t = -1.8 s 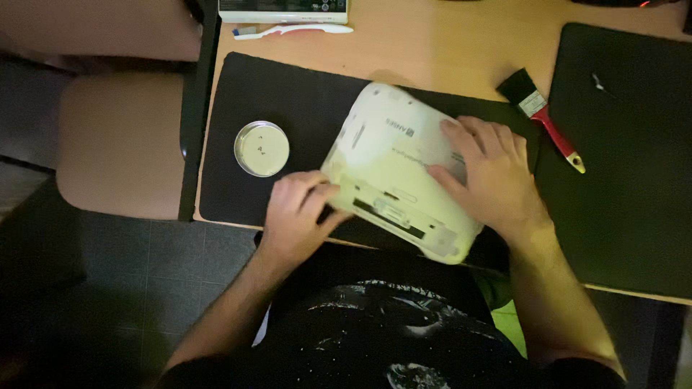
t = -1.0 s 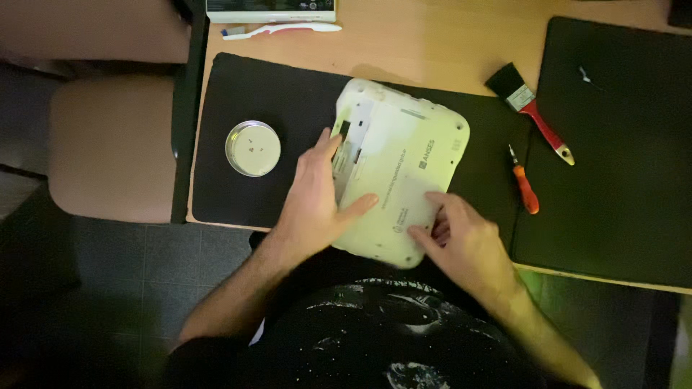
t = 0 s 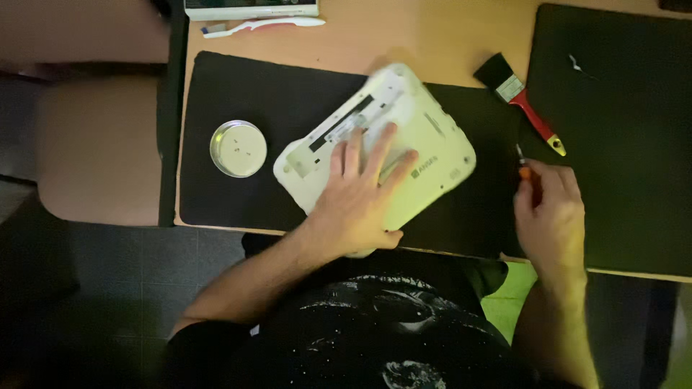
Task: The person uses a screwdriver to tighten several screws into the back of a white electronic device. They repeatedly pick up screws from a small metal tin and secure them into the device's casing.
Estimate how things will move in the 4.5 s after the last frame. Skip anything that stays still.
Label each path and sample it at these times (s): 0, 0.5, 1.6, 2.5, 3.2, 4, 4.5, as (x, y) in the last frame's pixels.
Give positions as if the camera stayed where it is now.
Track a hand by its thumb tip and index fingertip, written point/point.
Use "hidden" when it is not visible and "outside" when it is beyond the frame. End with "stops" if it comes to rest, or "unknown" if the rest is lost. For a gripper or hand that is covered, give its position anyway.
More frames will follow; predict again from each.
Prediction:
white netbook: (375, 160) (399, 181) (402, 158) stops
orange-handled screwdriver: (526, 174) (517, 196) (526, 183) (318, 181) (309, 196) (319, 186) (325, 182)
small round metal tin: (238, 149) (238, 149) (247, 150) (280, 191) stops
left hand: (396, 241)/(414, 155) (369, 251)/(379, 181) (276, 164)/(219, 121) (293, 207)/(275, 183) (279, 196)/(276, 189) (290, 191)/(285, 190) (289, 187)/(284, 187)
right hand: (526, 182)/(528, 162) (475, 200)/(509, 203) (524, 193)/(524, 185) (304, 185)/(315, 172) (298, 201)/(302, 192) (306, 192)/(312, 185) (313, 185)/(324, 178)

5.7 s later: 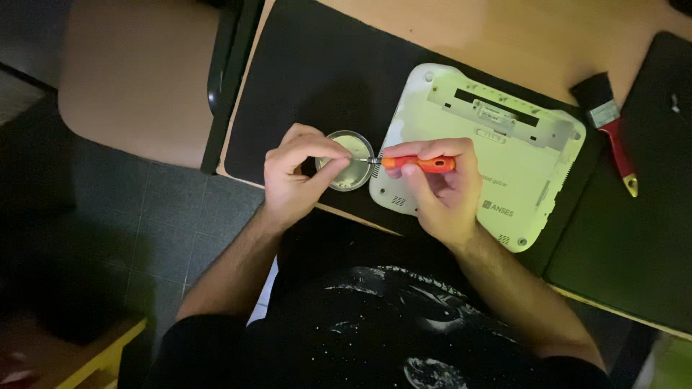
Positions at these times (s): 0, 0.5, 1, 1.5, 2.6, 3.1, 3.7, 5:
orange-handled screwdriver: (413, 163) (411, 165) (415, 164) (620, 252) (560, 269) (558, 261) (545, 254) (538, 252)
tiny screw: (353, 159) (355, 163) (357, 161) (544, 236) (525, 239) stops
left hand: (350, 155)/(349, 155) (355, 161)/(348, 157) (356, 164)/(354, 156) (419, 225)/(412, 219) (508, 245)/(499, 243) (507, 244)/(498, 244) (495, 244)/(496, 245) (493, 245)/(495, 242)
right hand: (405, 164)/(422, 156) (400, 168)/(418, 160) (405, 165)/(423, 155) (630, 249)/(641, 242) (549, 273)/(565, 259) (542, 256)/(553, 252) (549, 263)/(561, 259) (530, 267)/(564, 279)

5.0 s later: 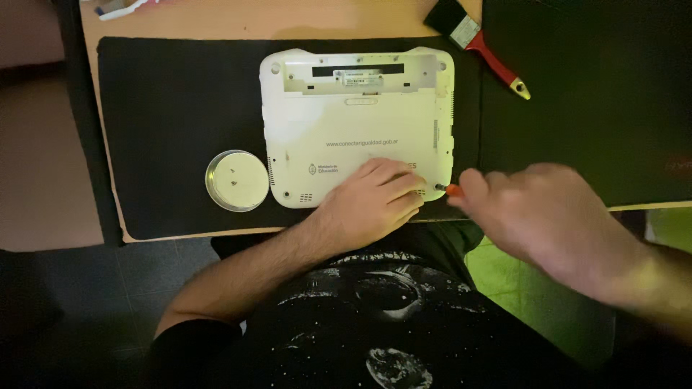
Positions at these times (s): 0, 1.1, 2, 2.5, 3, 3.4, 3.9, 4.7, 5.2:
orange-handled screwdriver: (456, 191) (449, 188) (446, 187) stops
right hand: (454, 209)/(489, 206) (455, 190)/(475, 185) (488, 200)/(464, 203) (484, 200)/(453, 192) (485, 200)/(474, 207) (488, 197)/(464, 197) (469, 205)/(463, 200) (476, 202)/(456, 198) (490, 203)/(471, 204)

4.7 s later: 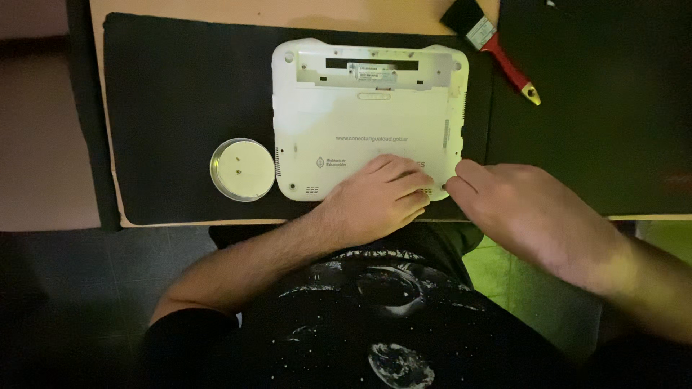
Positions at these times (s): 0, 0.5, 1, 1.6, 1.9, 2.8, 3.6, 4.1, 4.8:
orange-handled screwdriver: (447, 188) (449, 187) (462, 203) (273, 171) (271, 172) (310, 149) (310, 153) (312, 152) (326, 171)
small round metal tin: (242, 170) (242, 170) (242, 170) (249, 169) (249, 169) (216, 151) stops
tiny screw: hidden hidden hidden hidden hidden (254, 163) (263, 166) (258, 168) (284, 190)
left hand: (425, 205)/(424, 200) (425, 201)/(423, 199) (376, 231)/(373, 222) (272, 188)/(232, 179) (275, 184)/(235, 173) (265, 164)/(244, 153) (262, 158)/(258, 163) (271, 161)/(255, 157) (290, 207)/(277, 215)
right hand: (483, 203)/(463, 198) (496, 205)/(477, 205) (452, 214)/(448, 196) (260, 181)/(252, 168) (258, 181)/(251, 170) (298, 153)/(306, 142) (298, 157)/(304, 147) (299, 156)/(305, 143) (309, 180)/(319, 164)

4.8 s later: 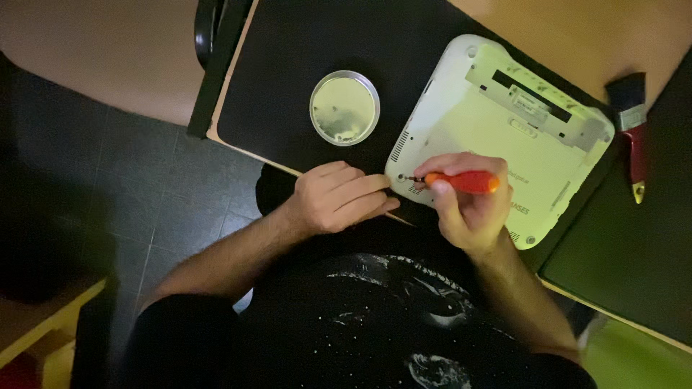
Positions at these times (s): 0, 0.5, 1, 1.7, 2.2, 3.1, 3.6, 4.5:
orange-handled screwdriver: (456, 182) (445, 188) (438, 191) (440, 186) (444, 182) (440, 182) (440, 183) (437, 188)
right hand: (436, 181)/(450, 170) (425, 186)/(439, 179) (415, 187)/(427, 179) (417, 184)/(429, 178) (422, 181)/(434, 175) (414, 176)/(427, 175) (416, 177)/(430, 175) (412, 182)/(425, 180)

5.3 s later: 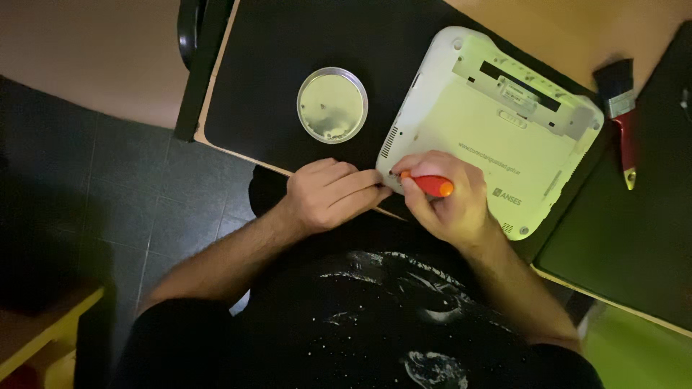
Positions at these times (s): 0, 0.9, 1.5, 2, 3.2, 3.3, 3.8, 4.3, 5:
orange-handled screwdriver: (425, 182) (426, 168) (424, 179) (409, 180) (409, 181) (410, 177) (408, 182) (399, 179) hidden
right hand: (402, 175)/(413, 173) (400, 170)/(421, 159) (399, 174)/(419, 172) (418, 177)/(441, 192) (412, 189)/(450, 192) (407, 186)/(458, 194) (404, 188)/(434, 182) (432, 178)/(427, 184) (415, 175)/(416, 185)

